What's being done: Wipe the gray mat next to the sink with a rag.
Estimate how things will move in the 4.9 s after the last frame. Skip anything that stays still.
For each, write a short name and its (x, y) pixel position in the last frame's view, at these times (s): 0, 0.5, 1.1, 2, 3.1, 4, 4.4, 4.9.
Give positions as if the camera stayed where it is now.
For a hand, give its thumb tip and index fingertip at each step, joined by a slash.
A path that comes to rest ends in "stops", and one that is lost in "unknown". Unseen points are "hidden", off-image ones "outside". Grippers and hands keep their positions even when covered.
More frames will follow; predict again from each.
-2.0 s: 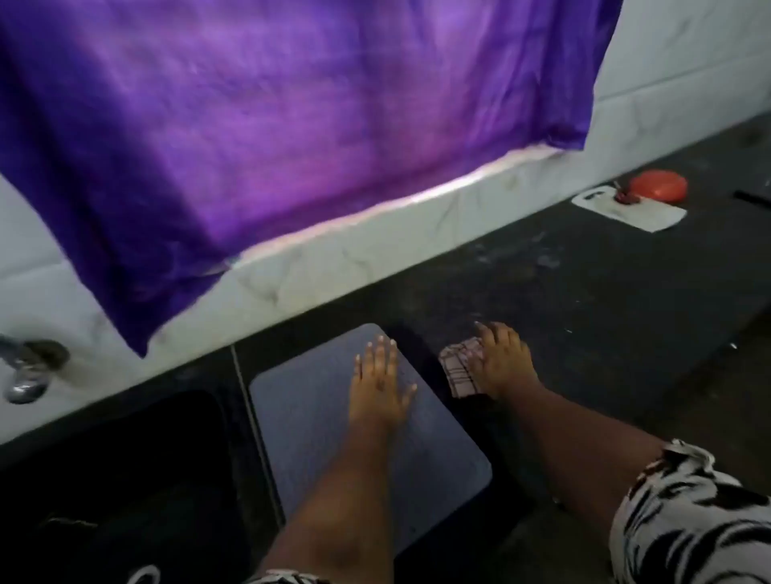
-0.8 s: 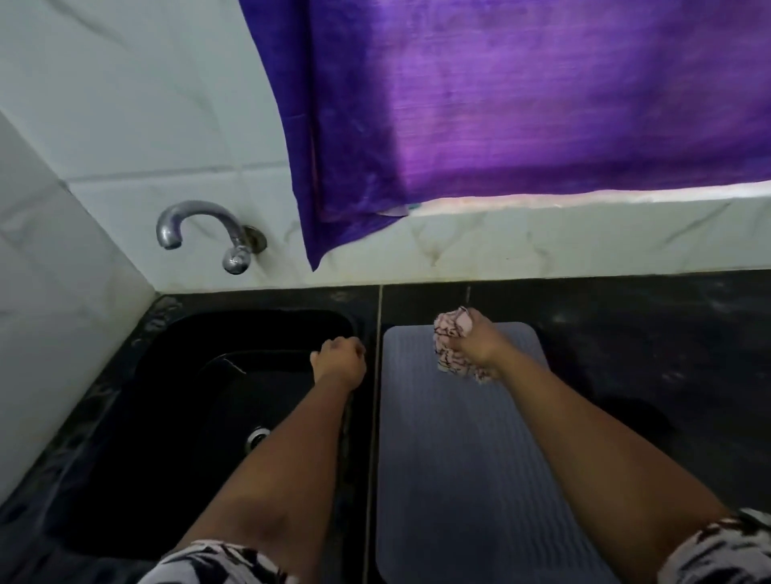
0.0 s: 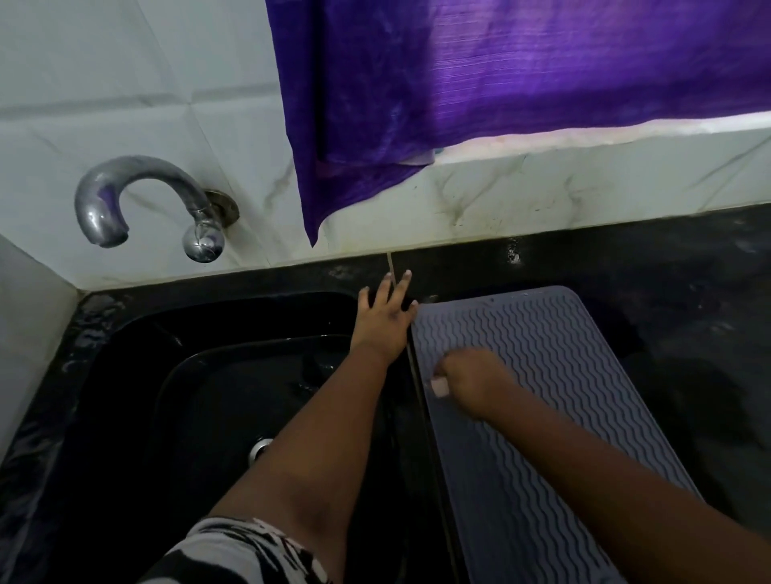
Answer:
pink checkered rag: (443, 385) (439, 340) (435, 350) (466, 365) (466, 377) (435, 348) (486, 544) (450, 442)
left hand: (407, 318)/(414, 299) (420, 319)/(421, 310) (418, 313)/(415, 318) (420, 312)/(410, 313) (422, 310)/(408, 314) (426, 329)/(421, 311) (432, 334)/(421, 310) (441, 369)/(431, 364)
right hand: (440, 386)/(439, 375) (447, 342)/(449, 331) (442, 346)/(437, 338) (472, 371)/(469, 358) (471, 384)/(470, 365) (443, 348)/(441, 331) (484, 541)/(468, 513) (454, 434)/(445, 410)

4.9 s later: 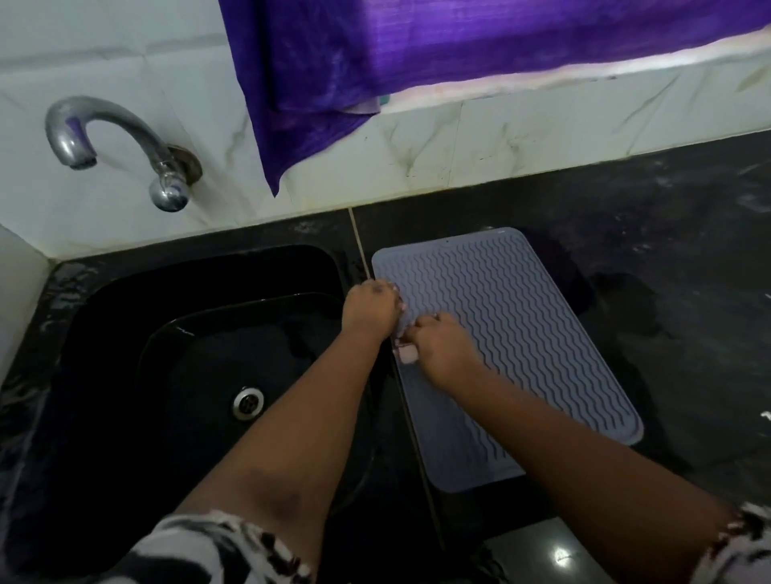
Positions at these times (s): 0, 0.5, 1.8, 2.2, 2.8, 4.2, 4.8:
pink checkered rag: (408, 350) (452, 409) (401, 257) (432, 346) (401, 278) (450, 377) (427, 347)
left hand: (399, 295)/(392, 295) (419, 315)/(400, 299) (391, 268)/(389, 253) (384, 262)/(378, 245) (385, 255)/(391, 254) (384, 260)/(383, 251) (396, 281)/(396, 276)
right hand: (412, 346)/(404, 329) (473, 408)/(450, 400) (407, 256)/(401, 250) (427, 345)/(420, 331) (410, 281)/(408, 270) (455, 384)/(450, 367) (426, 348)/(416, 330)

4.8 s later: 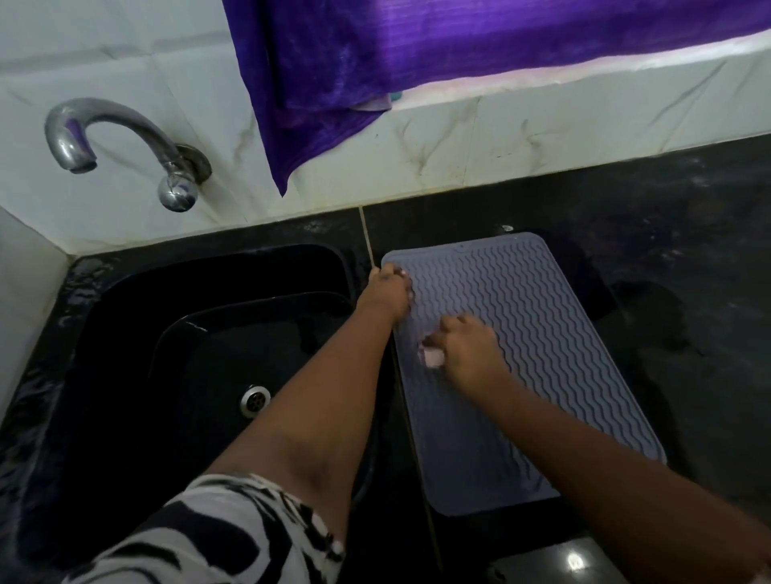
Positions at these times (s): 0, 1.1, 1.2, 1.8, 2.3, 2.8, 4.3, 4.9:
pink checkered rag: (432, 355) (493, 539) (501, 522) (491, 532) (570, 397) (435, 240) (481, 386) (506, 489)
left hand: (404, 285)/(404, 280) (421, 335)/(419, 324) (430, 348)/(424, 323) (436, 415)/(444, 414) (437, 360)/(425, 368) (429, 266)/(420, 233) (430, 291)/(423, 267) (444, 337)/(439, 320)
right hand: (432, 357)/(423, 337) (494, 545)/(478, 516) (497, 529)/(492, 516) (512, 535)/(484, 500) (575, 392)/(569, 405) (441, 242)/(436, 237) (473, 394)/(479, 392) (512, 498)/(492, 459)

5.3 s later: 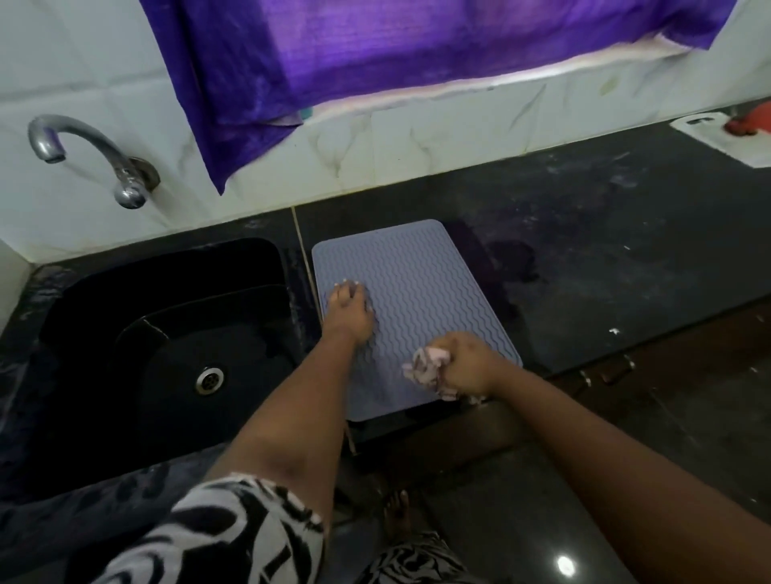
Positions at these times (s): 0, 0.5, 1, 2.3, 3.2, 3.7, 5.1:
pink checkered rag: (430, 370) (393, 242) (367, 251) (378, 266) (371, 308) (406, 416) (436, 283)
left hand: (367, 306)/(353, 283) (350, 257)/(351, 241) (356, 252)/(352, 233) (355, 251)/(350, 235) (361, 294)/(356, 273) (357, 288)/(355, 272) (372, 276)/(363, 261)
right hand: (433, 375)/(438, 379) (391, 248)/(394, 251) (368, 251)/(368, 245) (376, 272)/(375, 269) (378, 308)/(376, 293) (411, 418)/(404, 406) (442, 283)/(436, 290)

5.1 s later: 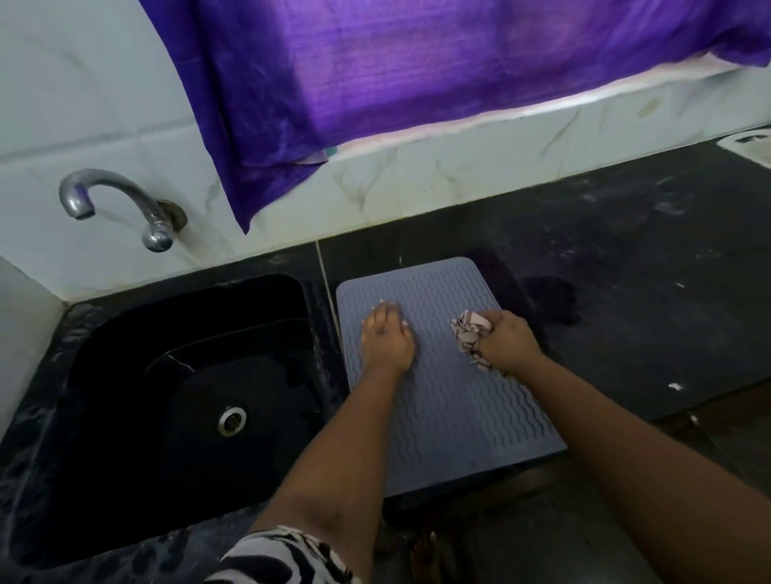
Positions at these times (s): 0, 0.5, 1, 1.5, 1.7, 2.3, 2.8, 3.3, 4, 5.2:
pink checkered rag: (471, 334) (406, 277) (447, 372) (418, 317) (439, 388) (442, 371) (484, 452) (513, 446) (434, 265) (468, 383)
left hand: (400, 320)/(390, 303) (395, 289)/(389, 267) (393, 288)/(391, 267) (393, 292)/(392, 267) (391, 288)/(392, 267) (416, 339)/(407, 315) (413, 339)/(406, 315) (440, 370)/(425, 347) (429, 284)/(421, 266) (424, 304)/(417, 284)
right hand: (478, 334)/(471, 341) (409, 280)/(405, 267) (446, 374)/(446, 365) (423, 318)/(421, 307) (441, 393)/(436, 367) (445, 369)/(433, 352) (482, 462)/(477, 459) (505, 447)/(505, 452) (440, 264)/(430, 257) (467, 385)/(471, 379)

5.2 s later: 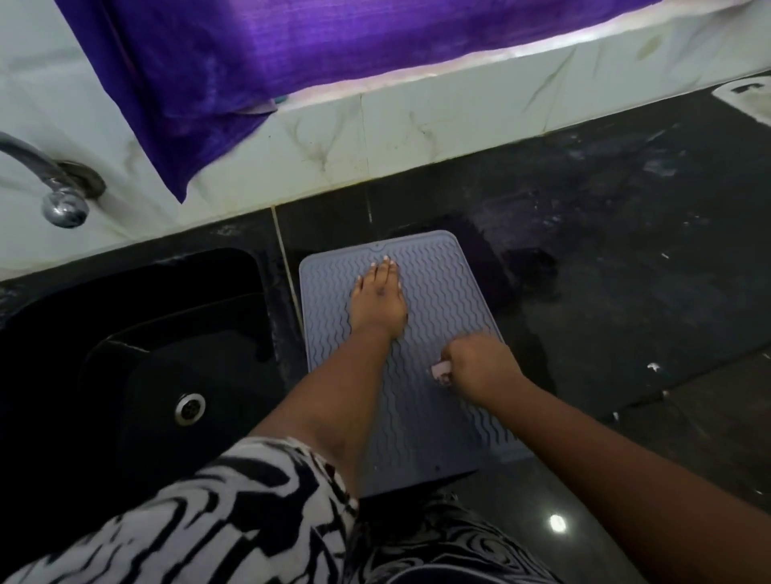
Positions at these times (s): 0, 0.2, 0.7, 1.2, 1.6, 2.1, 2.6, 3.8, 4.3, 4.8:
pink checkered rag: (442, 371) (454, 370) (455, 432) (505, 421) (470, 317) (405, 214) (432, 290) (422, 265) (481, 425) (479, 440)
left hand: (395, 282)/(387, 258) (401, 293)/(395, 264) (398, 361)/(391, 331) (395, 359)/(387, 331) (390, 336)/(372, 312) (399, 250)/(388, 225) (398, 249)/(387, 226) (398, 250)/(401, 245) (409, 287)/(393, 266) (441, 350)/(420, 317)
right hand: (441, 374)/(445, 366) (456, 385)/(462, 381) (455, 438)/(450, 414) (510, 432)/(506, 434) (475, 327)/(473, 330) (413, 219)/(403, 211) (434, 285)/(435, 281) (421, 270)/(423, 276) (475, 438)/(464, 422) (485, 445)/(464, 415)

